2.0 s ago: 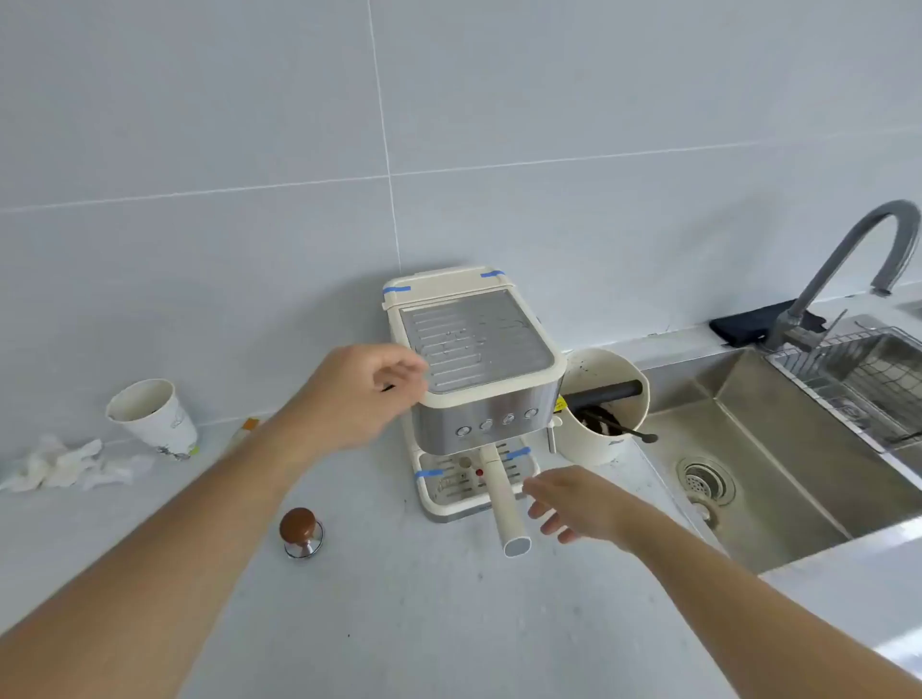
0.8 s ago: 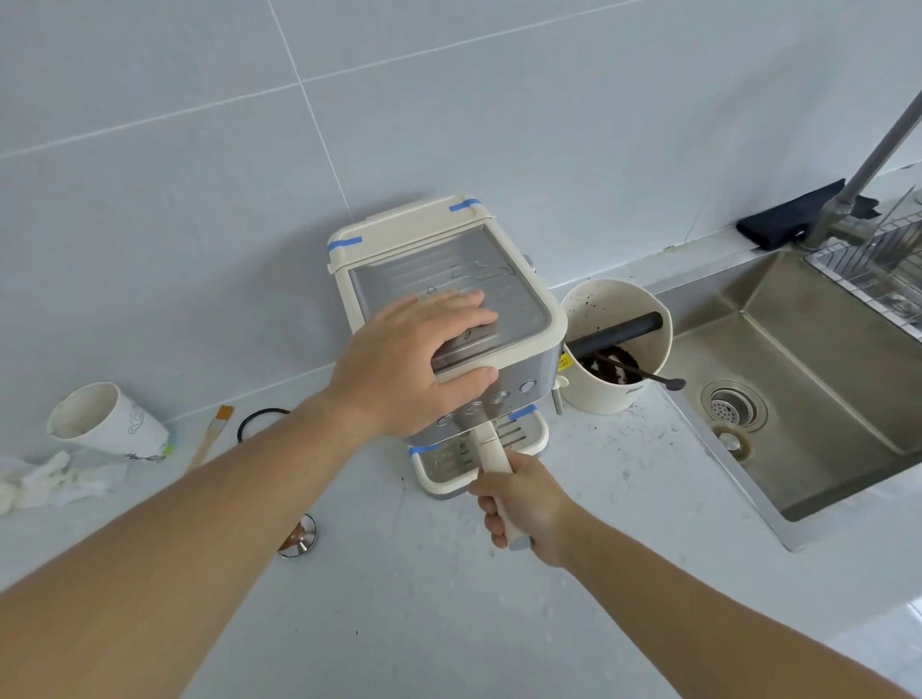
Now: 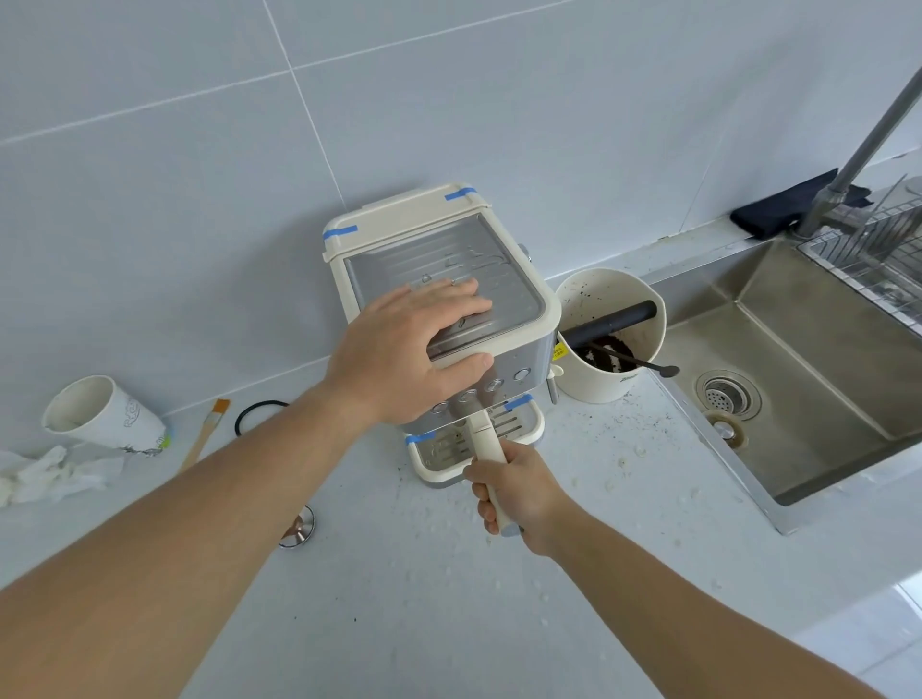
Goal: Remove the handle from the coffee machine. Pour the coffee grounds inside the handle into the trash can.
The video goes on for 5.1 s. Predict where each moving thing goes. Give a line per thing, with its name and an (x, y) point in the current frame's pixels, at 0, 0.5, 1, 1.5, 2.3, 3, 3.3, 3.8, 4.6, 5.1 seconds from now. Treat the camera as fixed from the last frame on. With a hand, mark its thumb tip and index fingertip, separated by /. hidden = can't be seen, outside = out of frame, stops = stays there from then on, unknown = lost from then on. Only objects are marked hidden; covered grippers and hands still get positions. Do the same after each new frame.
cream-handled portafilter: (487, 448) (484, 447) (458, 450) (412, 451) (414, 463) (498, 532) (564, 546) (673, 486) (752, 338) (724, 304)
left hand: (487, 353)/(490, 297) (489, 354)/(492, 298) (487, 352)/(493, 297) (488, 348)/(493, 291) (485, 350)/(490, 291) (483, 348)/(488, 289) (485, 350)/(484, 286) (499, 347)/(475, 281) (537, 279)/(504, 249) (535, 277)/(501, 247)
right hand: (468, 475)/(470, 465) (465, 474)/(468, 468) (436, 470)/(437, 460) (374, 456)/(393, 440) (365, 490)/(388, 472) (470, 597)/(474, 564) (559, 631)/(544, 587) (683, 549)/(643, 528) (764, 382)/(703, 369) (730, 334)/(700, 328)

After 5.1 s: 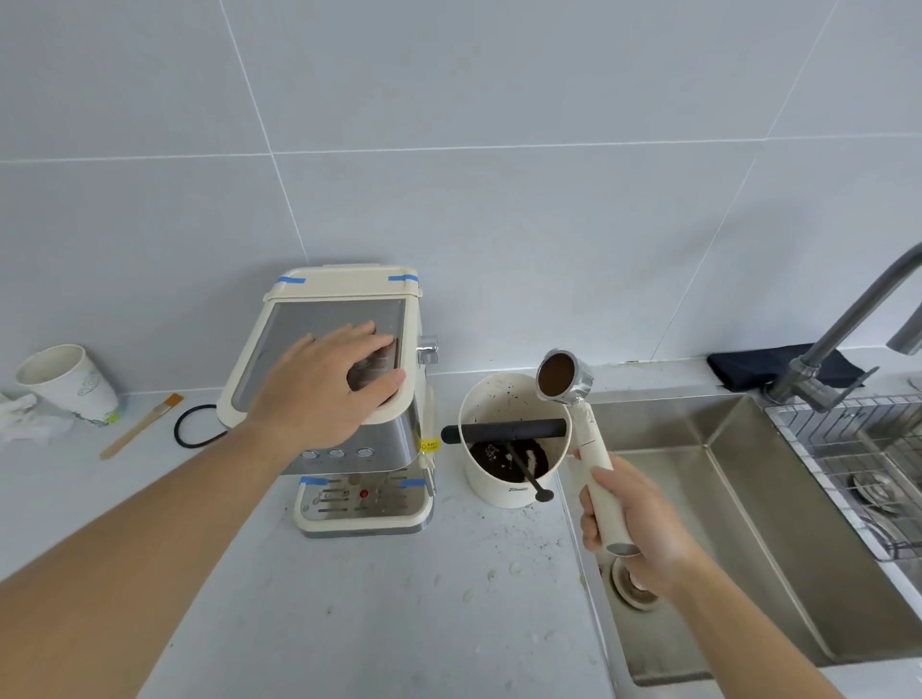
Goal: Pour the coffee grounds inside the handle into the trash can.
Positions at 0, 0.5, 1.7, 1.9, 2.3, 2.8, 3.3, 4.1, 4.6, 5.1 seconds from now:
cream-handled portafilter: (591, 444) (573, 425) (552, 430) (560, 419) (551, 429) (555, 430) (555, 429) (568, 438) (543, 460) (592, 471)
left hand: (395, 369)/(391, 333) (397, 369)/(391, 332) (397, 368)/(390, 332) (397, 368)/(389, 332) (396, 368)/(389, 332) (397, 368)/(390, 332) (396, 368)/(390, 332) (397, 370)/(390, 336) (391, 371)/(387, 358) (387, 371)/(387, 365)
right hand: (589, 475)/(567, 460) (574, 459)/(573, 433) (565, 463)/(566, 435) (571, 458)/(574, 429) (564, 465)/(567, 436) (566, 467)/(569, 439) (559, 469)/(568, 439) (561, 463)/(555, 459) (546, 502)/(521, 487) (597, 502)/(568, 496)

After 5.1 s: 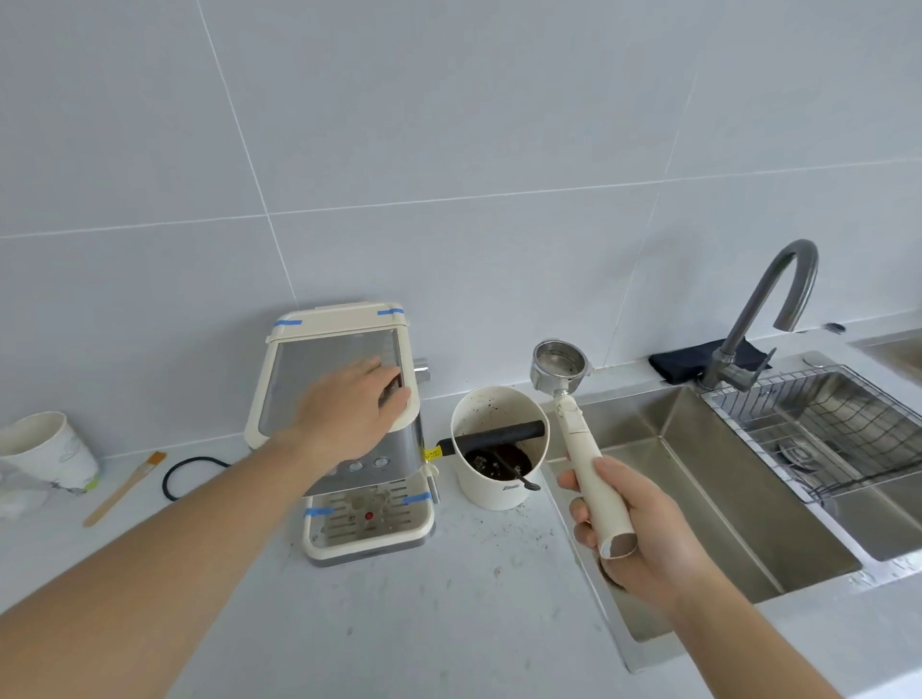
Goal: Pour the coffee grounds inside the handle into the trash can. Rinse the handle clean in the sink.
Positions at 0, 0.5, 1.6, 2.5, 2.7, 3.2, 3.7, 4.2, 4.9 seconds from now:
cream-handled portafilter: (579, 440) (707, 390) (776, 418) (752, 418) (753, 420) (766, 418) (766, 416) (764, 413) (774, 410)
left hand: (398, 386)/(393, 384) (605, 379)/(614, 390) (772, 394)/(780, 398) (750, 398)/(752, 397) (751, 400)/(753, 397) (765, 401)/(772, 397) (763, 399)/(771, 395) (762, 396)/(770, 391) (772, 393)/(783, 389)
right hand: (587, 463)/(563, 464) (726, 415)/(707, 420) (800, 439)/(774, 440) (777, 344)/(774, 343) (781, 348)/(776, 352) (783, 349)/(777, 354) stops

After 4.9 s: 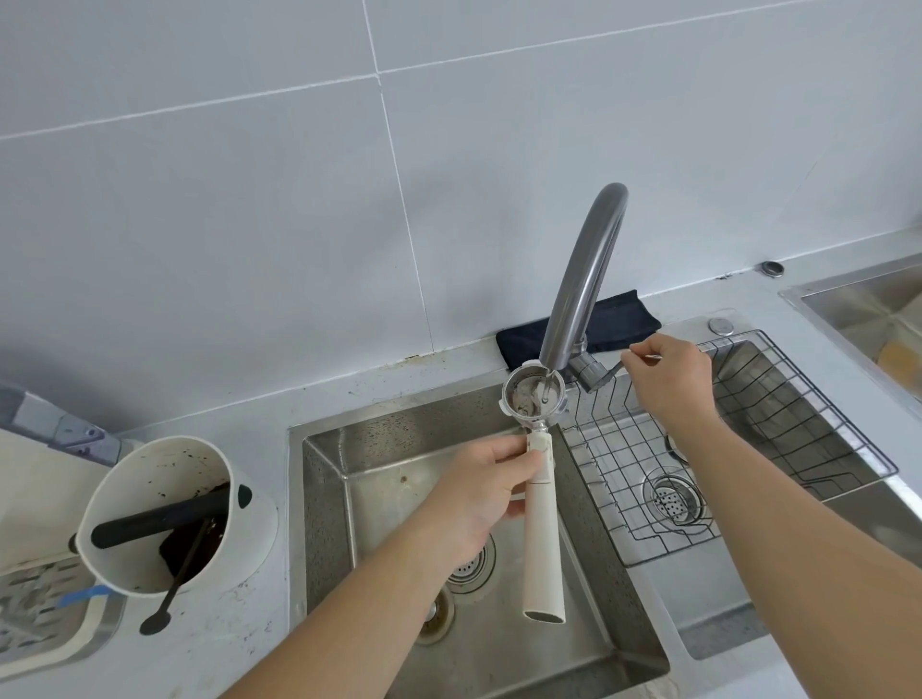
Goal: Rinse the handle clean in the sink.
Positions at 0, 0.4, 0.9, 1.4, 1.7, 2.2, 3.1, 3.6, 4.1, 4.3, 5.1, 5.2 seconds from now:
cream-handled portafilter: (540, 486) (550, 486) (539, 501) (499, 505) (491, 494) (521, 477) (547, 480) (533, 502) (495, 493) (488, 481) (510, 469) (514, 468)
left hand: (547, 455)/(563, 450) (555, 457)/(569, 461) (553, 471)/(554, 482) (516, 471)/(523, 468) (504, 464)/(517, 450) (529, 451)/(545, 441) (559, 443)/(568, 454) (548, 474)/(556, 483) (518, 463)/(530, 448) (512, 455)/(526, 440) (528, 440)/(539, 427) (530, 438)/(545, 427)

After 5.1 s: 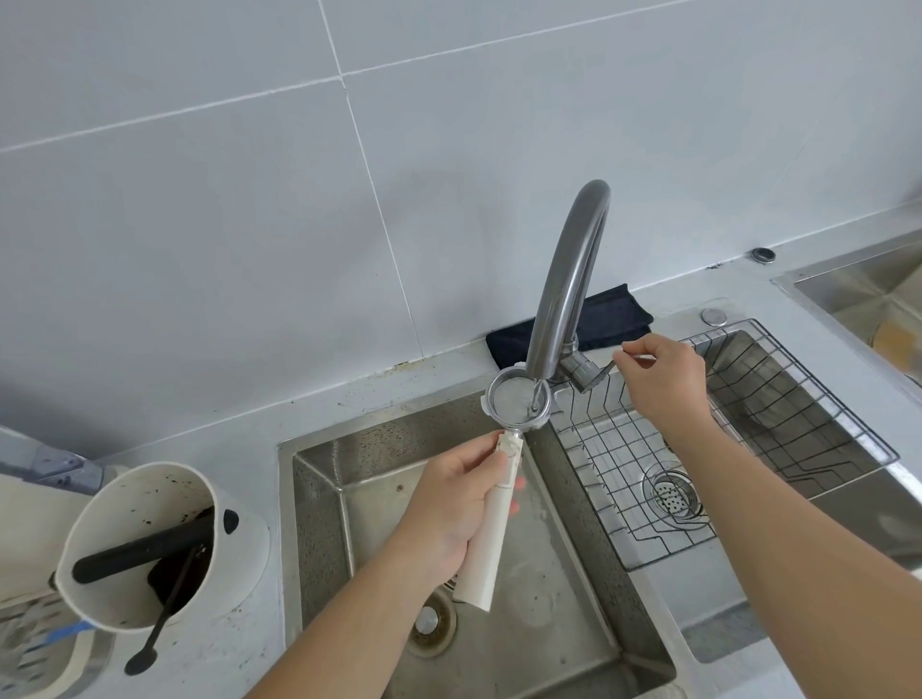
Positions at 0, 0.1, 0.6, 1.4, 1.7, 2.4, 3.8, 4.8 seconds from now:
cream-handled portafilter: (501, 483) (506, 481) (527, 477) (532, 444) (534, 416) (527, 450) (467, 502) (506, 451)
left hand: (519, 451)/(530, 437) (521, 449)/(536, 437) (543, 444)/(555, 437) (540, 408)/(548, 415) (533, 391)/(548, 396) (539, 424)/(558, 427) (490, 474)/(515, 454) (524, 441)/(535, 424)

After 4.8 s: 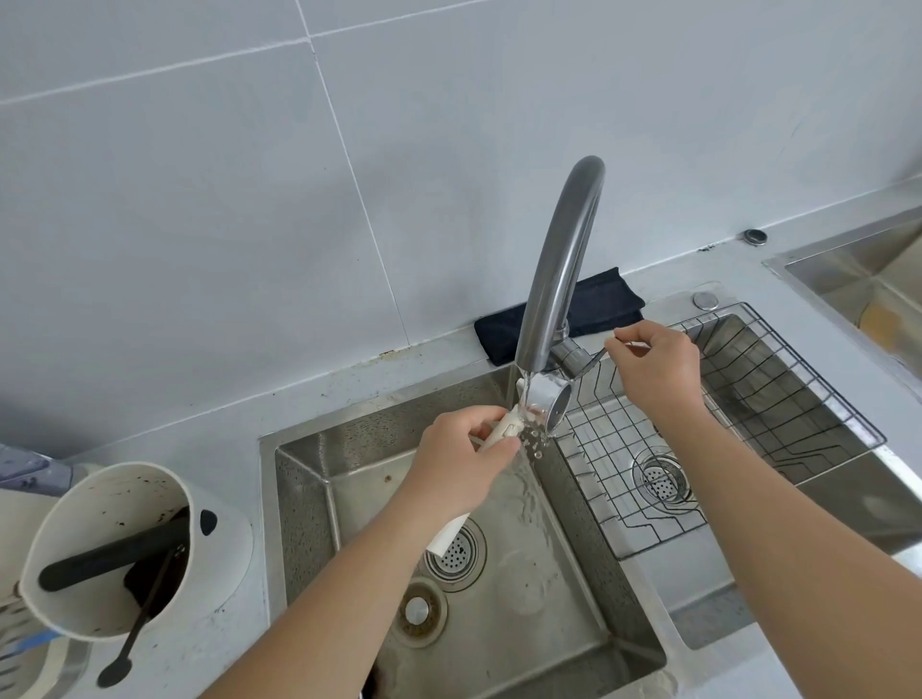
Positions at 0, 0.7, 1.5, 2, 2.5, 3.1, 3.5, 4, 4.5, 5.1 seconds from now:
cream-handled portafilter: (496, 444) (521, 410) (526, 409) (511, 458) (491, 509) (453, 491) (424, 485) (420, 447) (422, 456) (413, 496)
left hand: (514, 433)/(525, 416) (532, 382)/(537, 386) (530, 377)/(539, 391) (518, 424)/(532, 437) (503, 472)/(516, 473) (472, 469)/(476, 439) (449, 460)/(452, 429) (443, 455)/(451, 412) (443, 462)/(444, 415) (431, 473)/(432, 435)
right hand: (613, 337)/(613, 339) (613, 337)/(612, 341) (614, 337)/(613, 337) (614, 337)/(613, 340) (614, 337)/(614, 336) (612, 331)/(610, 331) (607, 327)/(602, 331) (607, 328)/(604, 333) (607, 328)/(603, 328) (601, 387)/(600, 367)

